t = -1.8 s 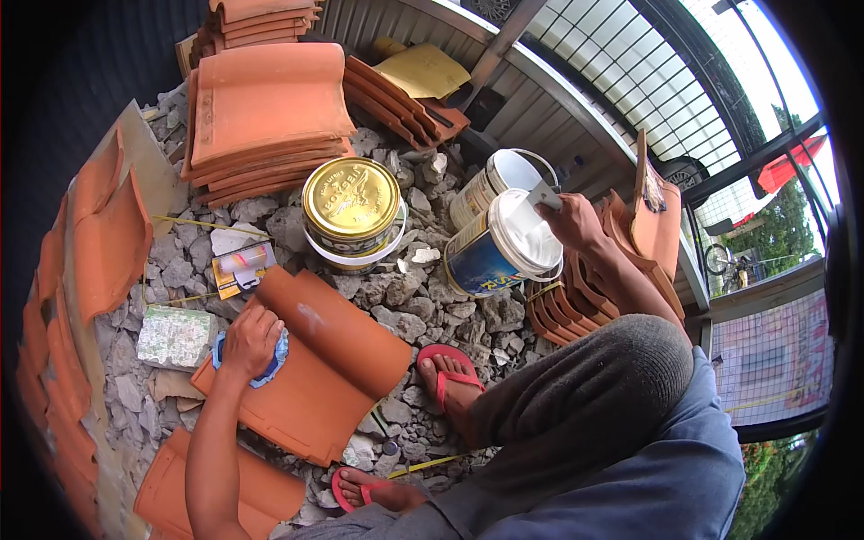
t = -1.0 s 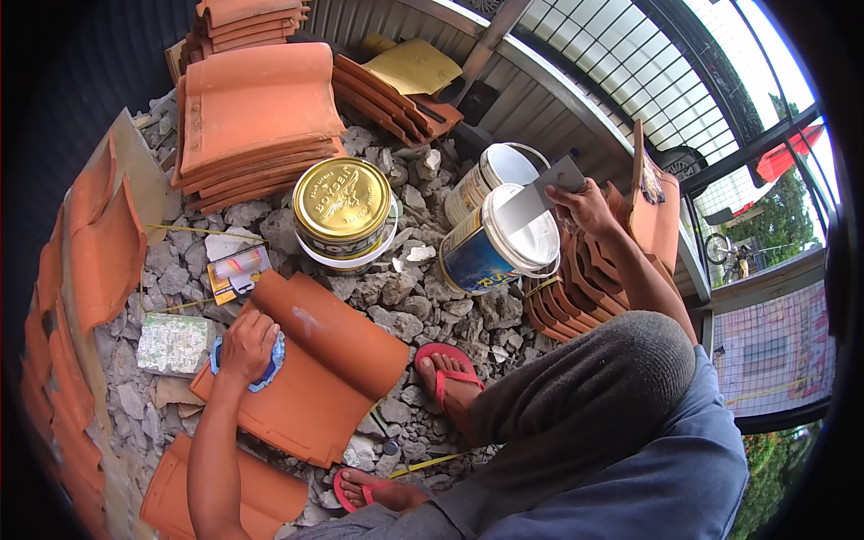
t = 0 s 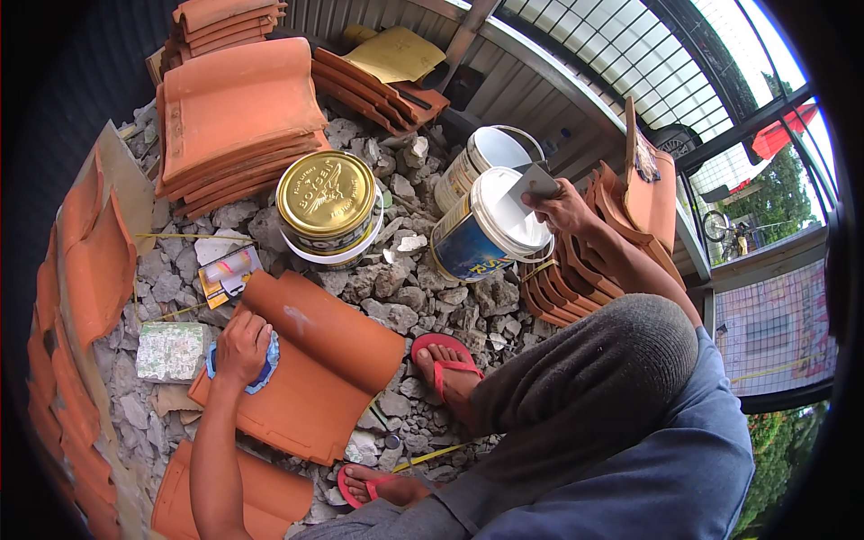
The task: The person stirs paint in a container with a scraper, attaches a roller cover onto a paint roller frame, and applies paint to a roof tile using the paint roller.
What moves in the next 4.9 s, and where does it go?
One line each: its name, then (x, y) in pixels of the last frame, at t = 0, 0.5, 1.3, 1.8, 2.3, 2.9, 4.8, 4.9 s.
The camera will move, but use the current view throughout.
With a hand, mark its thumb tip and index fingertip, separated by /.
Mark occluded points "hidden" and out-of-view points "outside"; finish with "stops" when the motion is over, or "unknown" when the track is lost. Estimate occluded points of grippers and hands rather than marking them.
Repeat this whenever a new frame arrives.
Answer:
long flat metal scraper: (524, 196) (526, 191) (523, 204) (525, 194) (517, 189) (525, 198) (530, 179) (530, 178)
right hand: (525, 195)/(532, 207) (527, 191)/(532, 199) (525, 211)/(529, 208) (527, 193)/(530, 202) (520, 187)/(531, 192) (526, 200)/(532, 207) (536, 177)/(540, 188) (536, 176)/(540, 185)

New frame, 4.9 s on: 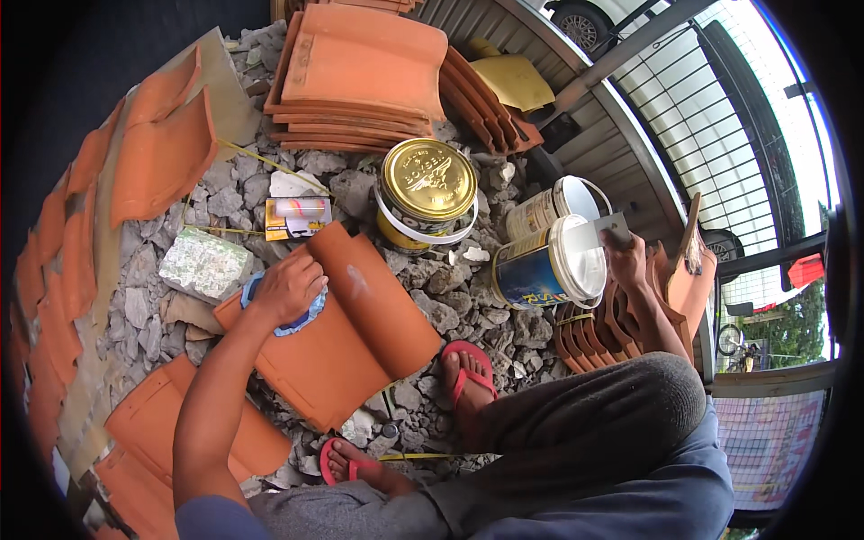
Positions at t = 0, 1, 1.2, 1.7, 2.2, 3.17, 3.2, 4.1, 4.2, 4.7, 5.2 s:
long flat metal scraper: (598, 234) (595, 249) (586, 236) (587, 240) (596, 242) (589, 247) (591, 249) (583, 239) (578, 236) (587, 241) (591, 236)
right hand: (603, 234)/(604, 243) (597, 247)/(598, 258) (586, 241)/(587, 247) (593, 241)/(599, 244) (600, 245)/(600, 248) (589, 249)/(588, 250) (590, 251)/(588, 253) (587, 241)/(588, 243) (579, 240)/(580, 242) (589, 242)/(590, 247) (598, 236)/(597, 242)

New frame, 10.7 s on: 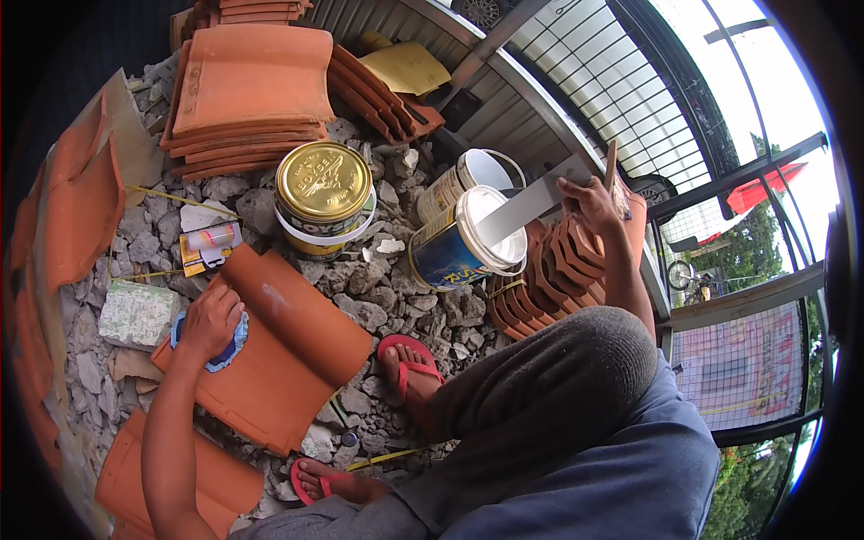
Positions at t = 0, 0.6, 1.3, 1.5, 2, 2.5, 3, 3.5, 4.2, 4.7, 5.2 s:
long flat metal scraper: (533, 201) (565, 182) (512, 208) (500, 211) (494, 207) (502, 214) (498, 213) (491, 205) (495, 204) (495, 212) (494, 201)
right hand: (557, 181)/(562, 196) (612, 158)/(612, 174) (522, 204)/(522, 209) (506, 216)/(507, 220) (505, 207)/(509, 206) (504, 221)/(505, 223) (502, 219)/(504, 223) (497, 204)/(504, 210) (501, 197)/(507, 215) (497, 219)/(500, 211) (499, 201)/(505, 202)

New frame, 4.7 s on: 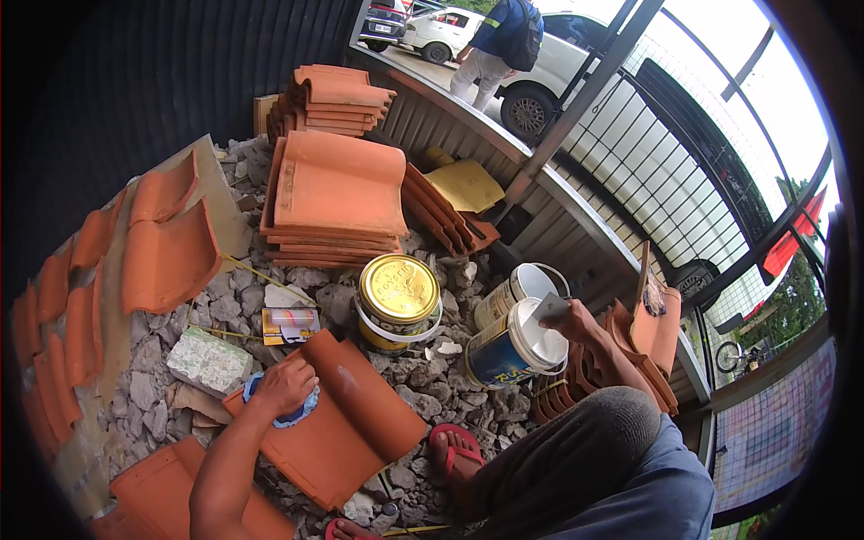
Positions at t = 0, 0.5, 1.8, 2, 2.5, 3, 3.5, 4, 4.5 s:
right hand: (544, 323)/(547, 316) (546, 308)/(552, 308) (549, 316)/(555, 325) (548, 308)/(555, 315) (544, 309)/(549, 313) (549, 312)/(554, 325) (553, 305)/(560, 310) (553, 302)/(555, 317) (560, 310)/(562, 317)

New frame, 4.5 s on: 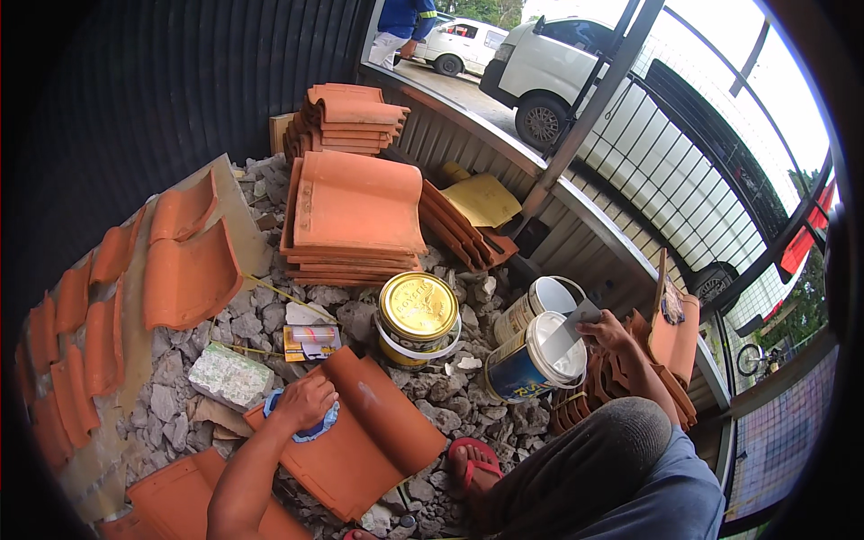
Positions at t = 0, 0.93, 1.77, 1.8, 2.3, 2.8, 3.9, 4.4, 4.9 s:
long flat metal scraper: (568, 332) (559, 320) (566, 312) (565, 314) (569, 334) (569, 332) (561, 332) (563, 329) (569, 324)
right hand: (577, 324)/(579, 332) (564, 317)/(568, 329) (580, 318)/(582, 319) (580, 314)/(584, 315) (577, 335)/(580, 335) (578, 334)/(577, 337) (562, 341)/(565, 341) (567, 330)/(571, 335) (576, 326)/(578, 323)

